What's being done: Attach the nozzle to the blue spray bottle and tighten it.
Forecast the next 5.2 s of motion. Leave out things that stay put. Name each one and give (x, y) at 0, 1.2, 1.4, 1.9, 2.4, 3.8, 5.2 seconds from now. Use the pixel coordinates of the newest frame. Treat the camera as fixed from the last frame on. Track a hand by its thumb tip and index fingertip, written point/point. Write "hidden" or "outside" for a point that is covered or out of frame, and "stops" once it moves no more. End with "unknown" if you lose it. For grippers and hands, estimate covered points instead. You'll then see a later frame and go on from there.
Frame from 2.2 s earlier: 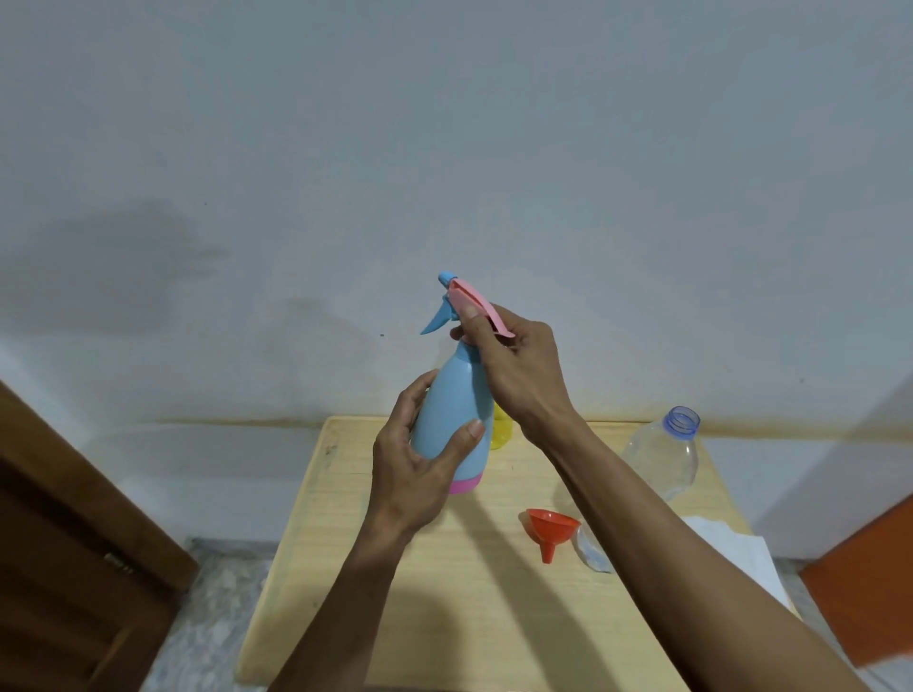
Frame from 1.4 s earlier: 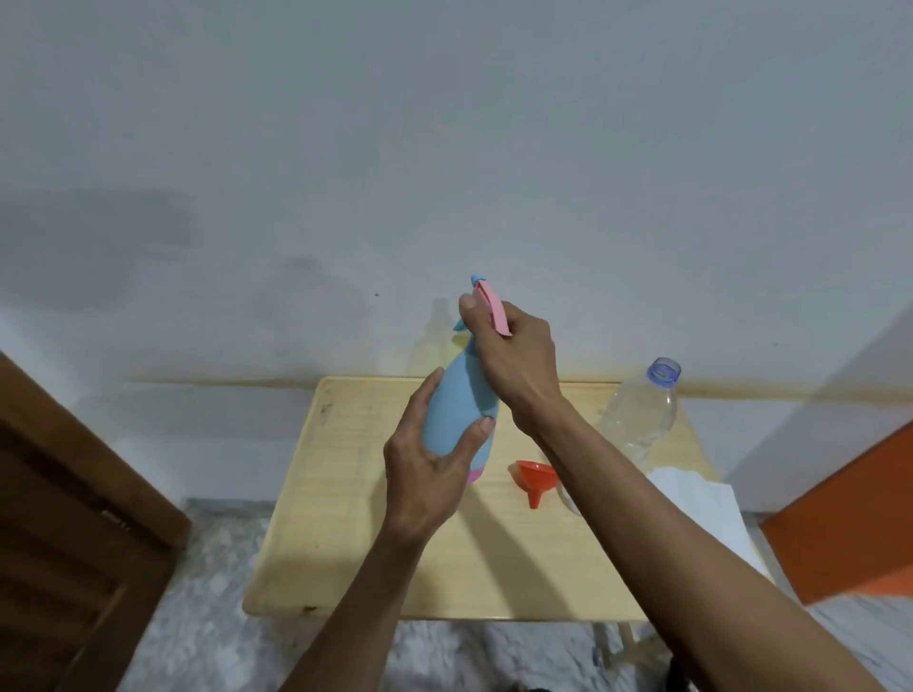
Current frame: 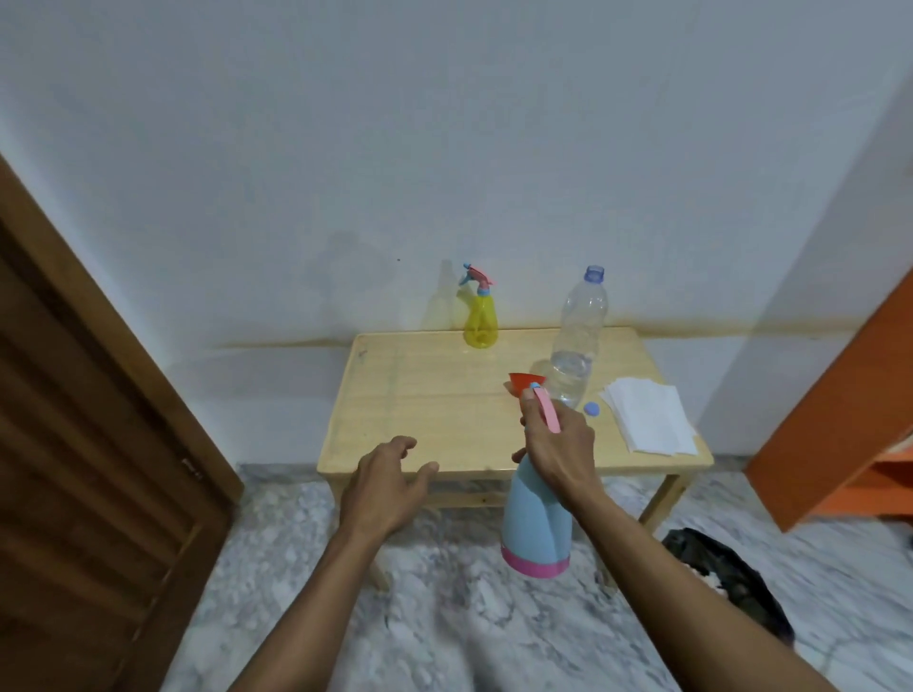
blue spray bottle with pink trigger head: (538, 507) (509, 543) (494, 548) (469, 561) (500, 520) (429, 300) (419, 319)
left hand: (434, 460)/(413, 436) (396, 481)/(375, 473) (380, 487)/(359, 479) (374, 494)/(354, 485) (404, 477)/(383, 464) (445, 320)/(425, 298) (425, 332)/(402, 320)
right hand: (531, 385)/(524, 427) (490, 435)/(496, 472) (483, 441)/(494, 470) (435, 452)/(447, 491) (485, 412)/(487, 453) (424, 281)/(433, 274) (425, 290)/(435, 276)

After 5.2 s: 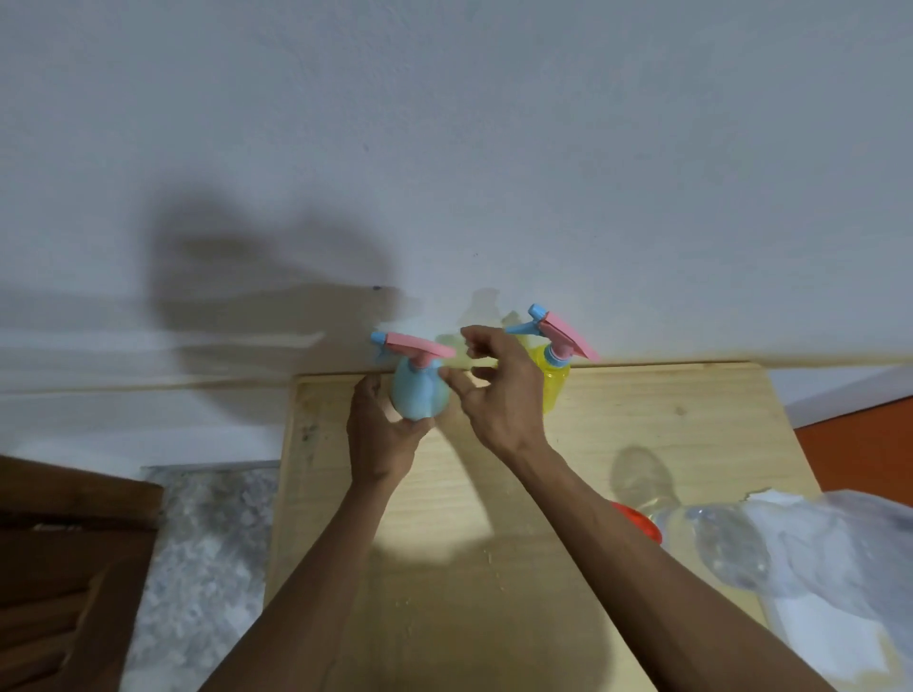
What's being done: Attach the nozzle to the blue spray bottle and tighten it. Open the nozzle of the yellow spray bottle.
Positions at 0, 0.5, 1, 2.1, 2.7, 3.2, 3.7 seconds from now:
yellow translucent spray bottle: (549, 378) (549, 378) (529, 407) outside outside outside outside
pink and blue spray nozzle with dip tube: (561, 334) (558, 333) (566, 342) outside outside outside outside
left hand: (433, 418)/(385, 384) (525, 418)/(495, 372) (549, 425)/(520, 375) outside outside outside outside
right hand: (442, 370)/(464, 333) (542, 366)/(572, 329) (557, 364)/(566, 355) outside outside outside outside

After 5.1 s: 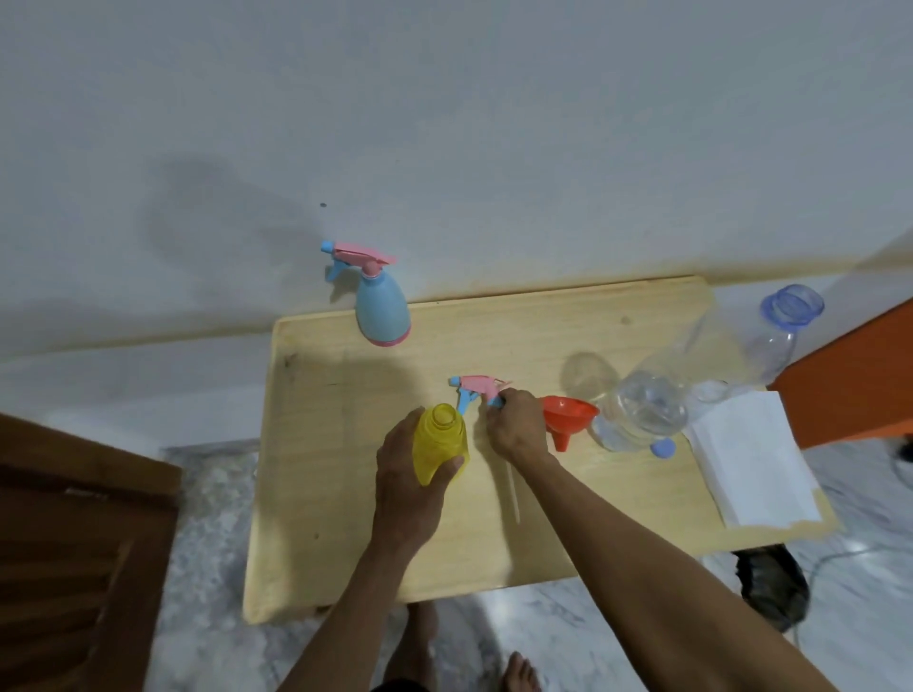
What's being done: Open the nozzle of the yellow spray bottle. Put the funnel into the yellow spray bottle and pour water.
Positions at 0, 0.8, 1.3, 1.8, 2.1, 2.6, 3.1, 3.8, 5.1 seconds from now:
red plastic funnel: (566, 418) (561, 414) (541, 379) (449, 389) (443, 404) stops
clear plastic water bottle: (702, 368) (702, 368) (702, 368) (702, 368) (702, 368) (702, 368) (702, 368) (689, 368) (617, 385)
left hand: (459, 459)/(424, 414) (470, 460)/(419, 417) (465, 462)/(423, 418) (461, 465)/(419, 419) (460, 464)/(417, 425) (474, 486)/(377, 406) (492, 440)/(408, 381) (482, 441)/(409, 390) (485, 445)/(417, 386)
right hand: (492, 406)/(496, 415) (560, 424)/(589, 403) (550, 388)/(554, 400) (470, 419)/(477, 406) (463, 441)/(470, 424) (547, 426)/(571, 386) (660, 390)/(794, 347) (642, 371)/(760, 305) (578, 430)/(528, 322)

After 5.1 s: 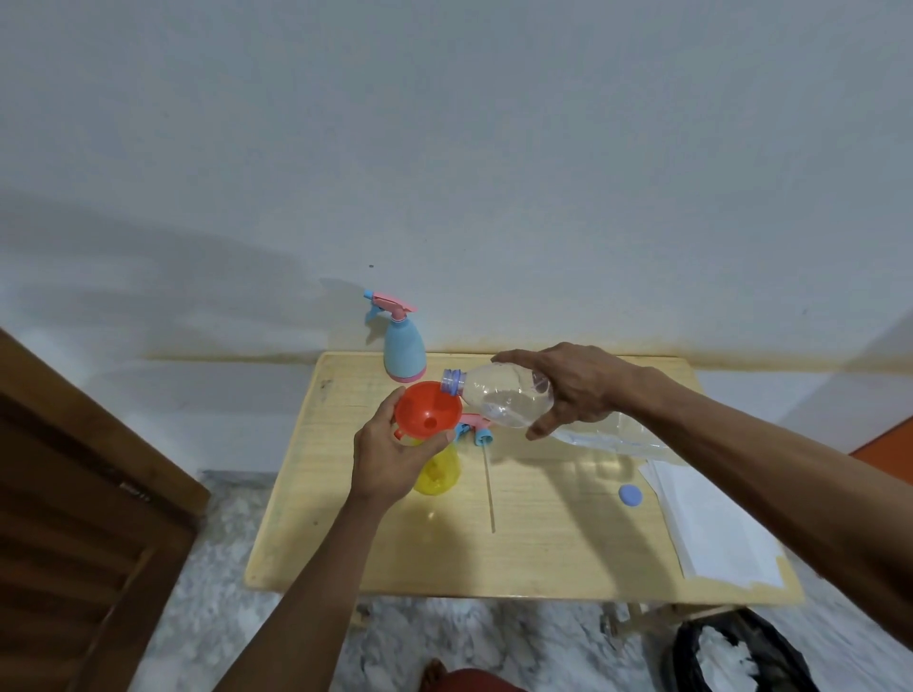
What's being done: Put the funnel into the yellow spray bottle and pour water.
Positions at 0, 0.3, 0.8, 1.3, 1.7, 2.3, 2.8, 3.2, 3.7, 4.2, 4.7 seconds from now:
clear plastic water bottle: (564, 407) (566, 407) (575, 408) (580, 404) (583, 399) (585, 401) (570, 423) (584, 404) (609, 413) stops
right hand: (525, 432)/(498, 351) (526, 435)/(494, 355) (530, 438)/(493, 361) (532, 436)/(491, 359) (536, 432)/(495, 355) (538, 434)/(497, 357) (520, 437)/(509, 344) (544, 400)/(593, 323) (579, 414)/(647, 361) (583, 420)/(655, 366) (584, 427)/(651, 372)

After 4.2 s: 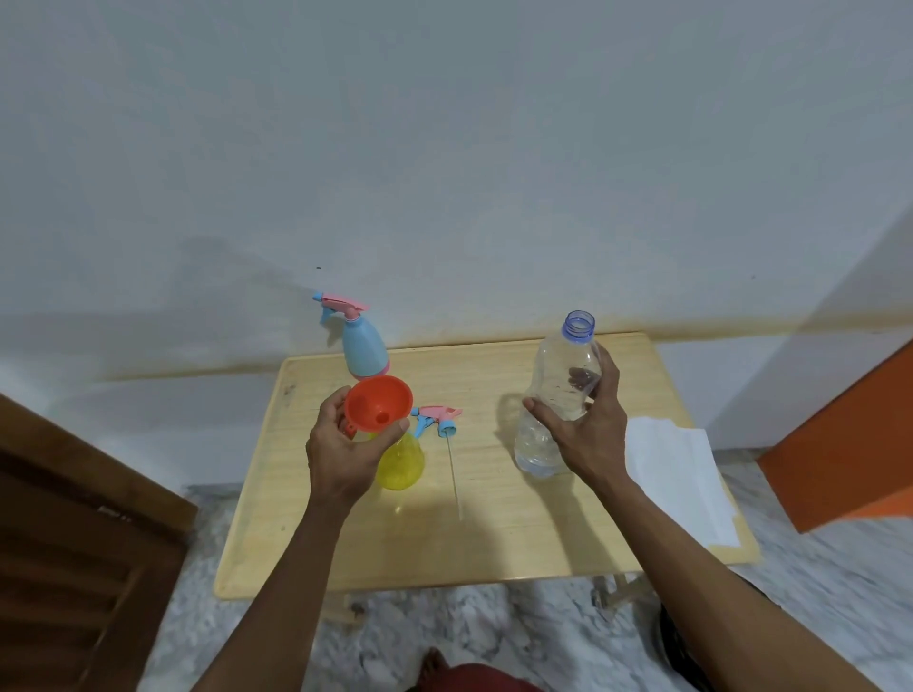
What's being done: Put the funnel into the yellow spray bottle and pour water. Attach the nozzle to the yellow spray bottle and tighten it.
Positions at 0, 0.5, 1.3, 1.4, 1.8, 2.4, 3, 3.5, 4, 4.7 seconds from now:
yellow translucent spray bottle: (397, 459) (397, 459) (397, 459) (397, 459) (397, 459) (397, 459) (397, 459) (397, 459) (390, 453) (365, 431)
pink and blue spray nozzle with dip tube: (438, 415) (438, 415) (438, 415) (438, 415) (438, 415) (438, 415) (438, 415) (438, 415) (433, 413) (444, 343)
red plastic funnel: (378, 404) (373, 408) (371, 404) (369, 399) (461, 387) (511, 460) (498, 456) stops
clear plastic water bottle: (558, 395) (556, 394) (559, 390) (564, 390) (570, 386) (579, 385) (571, 400) stops
left hand: (407, 424)/(354, 388) (400, 425)/(348, 394) (397, 419)/(346, 391) (396, 417)/(345, 385) (491, 413)/(449, 358) (516, 486)/(502, 440) (506, 450)/(484, 397) (372, 463)/(337, 439) (416, 451)/(372, 427) (385, 428)/(349, 404)
right hand: (525, 403)/(592, 344) (528, 410)/(590, 350) (531, 407)/(583, 366) (533, 406)/(586, 366) (541, 403)/(598, 360) (547, 406)/(602, 363) (555, 433)/(609, 421) (466, 430)/(473, 424) (429, 417)/(456, 412) (448, 365)/(451, 365)

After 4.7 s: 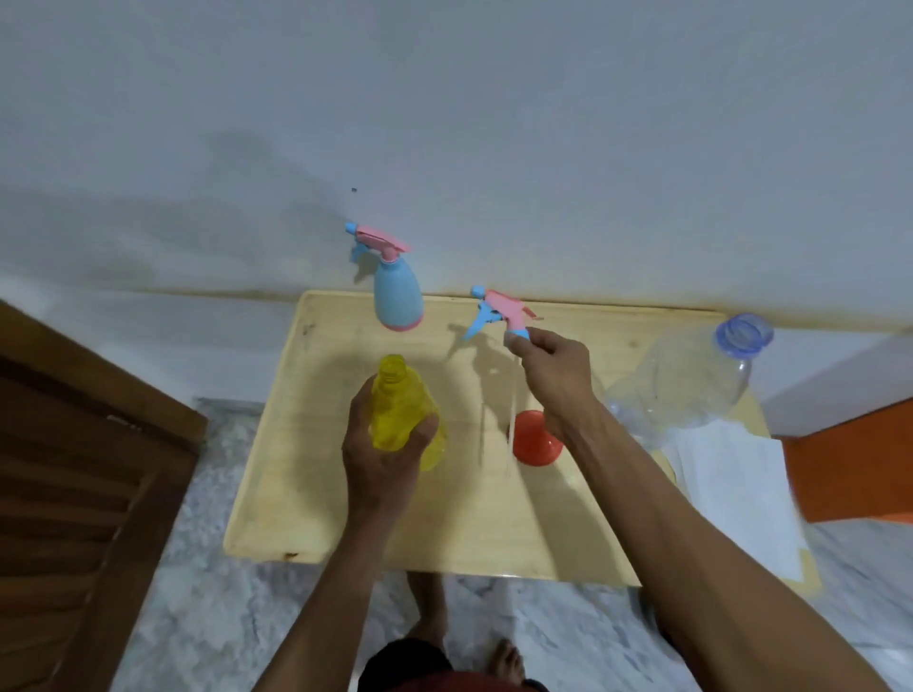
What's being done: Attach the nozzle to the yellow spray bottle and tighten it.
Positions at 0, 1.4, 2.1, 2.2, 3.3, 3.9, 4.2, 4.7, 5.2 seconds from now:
yellow translucent spray bottle: (402, 411) (642, 489) (613, 489) (608, 487) (648, 466) (670, 463) (685, 467) (682, 461) (673, 462)
pink and blue spray nozzle with dip tube: (504, 310) (712, 231) (625, 236) (634, 233) (733, 190) (740, 186) (770, 189) (763, 175) (746, 182)
left hand: (432, 419)/(386, 377) (677, 485)/(590, 384) (635, 468)/(563, 363) (628, 464)/(558, 363) (657, 422)/(592, 334) (682, 417)/(614, 331) (703, 417)/(628, 327) (696, 410)/(631, 326) (682, 414)/(622, 327)
right hand: (509, 340)/(511, 339) (713, 322)/(683, 297) (641, 334)/(633, 306) (629, 335)/(616, 293) (679, 292)/(626, 268) (689, 289)/(649, 260) (703, 285)/(669, 252) (695, 276)/(659, 238) (692, 272)/(632, 260)

